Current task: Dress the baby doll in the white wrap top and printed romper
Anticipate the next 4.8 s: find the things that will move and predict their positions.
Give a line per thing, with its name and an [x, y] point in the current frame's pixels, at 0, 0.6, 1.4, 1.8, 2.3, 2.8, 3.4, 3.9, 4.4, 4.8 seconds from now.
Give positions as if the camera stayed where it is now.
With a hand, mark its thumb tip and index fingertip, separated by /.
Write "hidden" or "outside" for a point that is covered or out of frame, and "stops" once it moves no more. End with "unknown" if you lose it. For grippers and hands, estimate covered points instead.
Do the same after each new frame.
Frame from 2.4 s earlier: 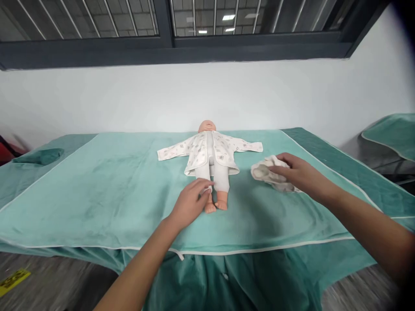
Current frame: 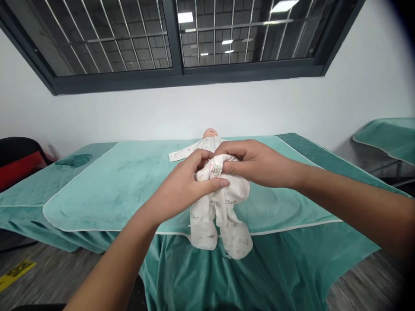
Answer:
printed white baby pants: [220, 206] [213, 216] [217, 213] [219, 216] [214, 226] [218, 221] [219, 211] [219, 193] [214, 183] [212, 182]
baby doll: [211, 142] [211, 142] [211, 142] [211, 142] [211, 142] [211, 142] [211, 142] [211, 142] [215, 150] [212, 154]
left hand: [225, 178]/[217, 167] [225, 189]/[225, 180] [208, 172]/[210, 168] [213, 197]/[222, 188] [210, 199]/[214, 192] [223, 201]/[224, 199] [225, 188]/[222, 192] [227, 178]/[227, 175] [217, 160]/[219, 156] [215, 166]/[215, 159]
right hand: [220, 167]/[212, 170] [219, 163]/[210, 170] [219, 182]/[206, 185] [224, 158]/[209, 160] [225, 220]/[214, 215] [231, 208]/[226, 204] [230, 190]/[227, 188] [235, 176]/[232, 176] [230, 165]/[228, 164] [229, 166]/[227, 163]

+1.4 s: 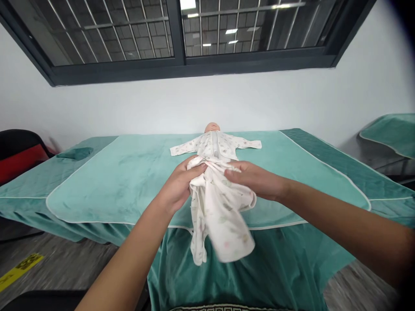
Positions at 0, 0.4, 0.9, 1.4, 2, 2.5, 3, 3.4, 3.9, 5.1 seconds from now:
printed white baby pants: [220, 207] [223, 210] [217, 220] [220, 216] [220, 207] [221, 189] [216, 179] [214, 178] [213, 175] [210, 177]
left hand: [211, 166]/[213, 162] [216, 191]/[225, 182] [212, 193]/[217, 186] [225, 195]/[226, 193] [227, 182]/[224, 186] [230, 172]/[229, 170] [219, 155]/[222, 150] [217, 160]/[218, 154] [216, 154]/[218, 154] [216, 147]/[216, 153]
right hand: [223, 176]/[209, 178] [228, 151]/[212, 153] [229, 215]/[217, 209] [233, 203]/[228, 199] [232, 184]/[229, 183] [238, 171]/[234, 171] [233, 159]/[231, 158] [231, 161]/[230, 158] [216, 155]/[217, 158] [212, 162]/[217, 166]

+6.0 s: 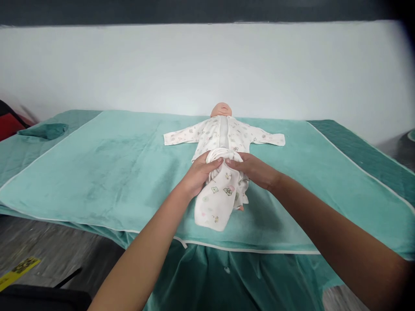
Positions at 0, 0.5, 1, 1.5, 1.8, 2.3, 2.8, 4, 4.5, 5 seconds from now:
printed white baby pants: [220, 190] [228, 190] [225, 191] [236, 211] [237, 218] [228, 218] [222, 212] [219, 187] [218, 185] [218, 183]
left hand: [226, 159]/[226, 154] [232, 167]/[234, 162] [225, 164]/[227, 161] [224, 190]/[224, 183] [221, 212]/[217, 200] [209, 214]/[210, 207] [203, 202]/[206, 196] [204, 164]/[205, 166] [199, 167]/[196, 168] [204, 177]/[203, 186]
right hand: [226, 164]/[219, 164] [229, 166]/[224, 160] [226, 179]/[220, 173] [225, 187]/[226, 185] [225, 192]/[225, 189] [227, 189]/[226, 192] [222, 188]/[225, 190] [221, 185]/[219, 181] [220, 169]/[223, 174] [219, 170]/[225, 173]

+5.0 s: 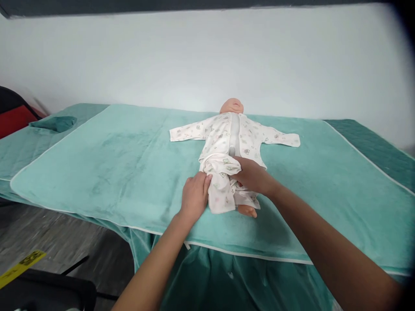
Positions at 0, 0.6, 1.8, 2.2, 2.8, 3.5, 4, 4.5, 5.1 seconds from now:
printed white baby pants: [226, 184] [224, 183] [230, 185] [230, 185] [230, 185] [230, 187] [230, 191] [234, 173] [229, 171]
left hand: [210, 176]/[209, 185] [195, 160]/[196, 162] [184, 151]/[181, 149] [195, 147]/[196, 141] [198, 120]/[198, 123] [212, 163]/[210, 165] [210, 174]/[207, 174] [211, 140]/[209, 143] [210, 145]/[211, 140]
right hand: [228, 170]/[233, 174] [228, 173]/[229, 171] [291, 156]/[295, 161] [264, 142]/[262, 138] [248, 128]/[246, 121] [247, 172]/[252, 173] [255, 181]/[253, 178] [255, 145]/[260, 147] [250, 143]/[250, 144]

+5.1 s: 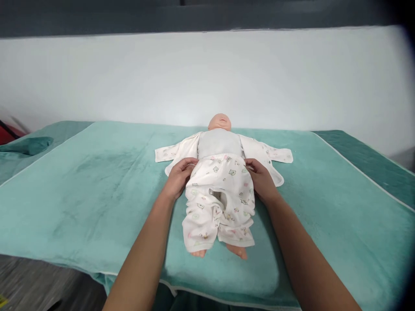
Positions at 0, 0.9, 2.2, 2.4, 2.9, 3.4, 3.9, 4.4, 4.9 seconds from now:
left hand: [197, 169]/[198, 162] [200, 176]/[198, 170] [208, 166]/[209, 160] [209, 166]/[209, 159] [208, 166]/[209, 159] [209, 167]/[209, 161] stops
right hand: [241, 166]/[241, 165] [242, 169]/[250, 170] [242, 166]/[244, 159] [242, 172]/[243, 162] [240, 176]/[235, 173] [237, 178]/[232, 174] [235, 169]/[232, 164] [235, 165]/[238, 167] [235, 164]/[237, 167]

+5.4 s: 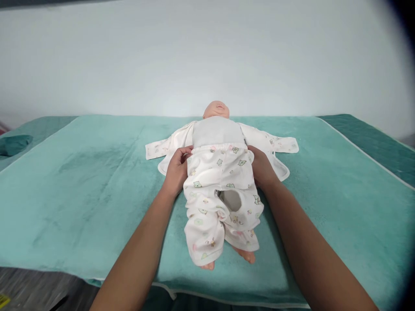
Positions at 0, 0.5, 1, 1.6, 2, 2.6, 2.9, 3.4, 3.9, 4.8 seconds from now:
printed white baby pants: [221, 199] [221, 198] [222, 199] [221, 204] [219, 195] [219, 194] [220, 188] stops
left hand: [196, 158]/[193, 153] [195, 154]/[191, 152] [194, 150]/[195, 151] [199, 154]/[194, 156] [195, 132]/[192, 134] [202, 125]/[194, 128] [200, 122]/[194, 124] [203, 123]/[197, 129] [197, 122]/[194, 126] [196, 133]/[201, 129]
right hand: [237, 156]/[236, 154] [238, 153]/[240, 149] [246, 145]/[246, 147] [236, 154]/[243, 155] [234, 132]/[241, 136] [230, 125]/[234, 130] [230, 120]/[236, 124] [228, 122]/[235, 129] [231, 120]/[237, 124] [240, 130]/[238, 128]

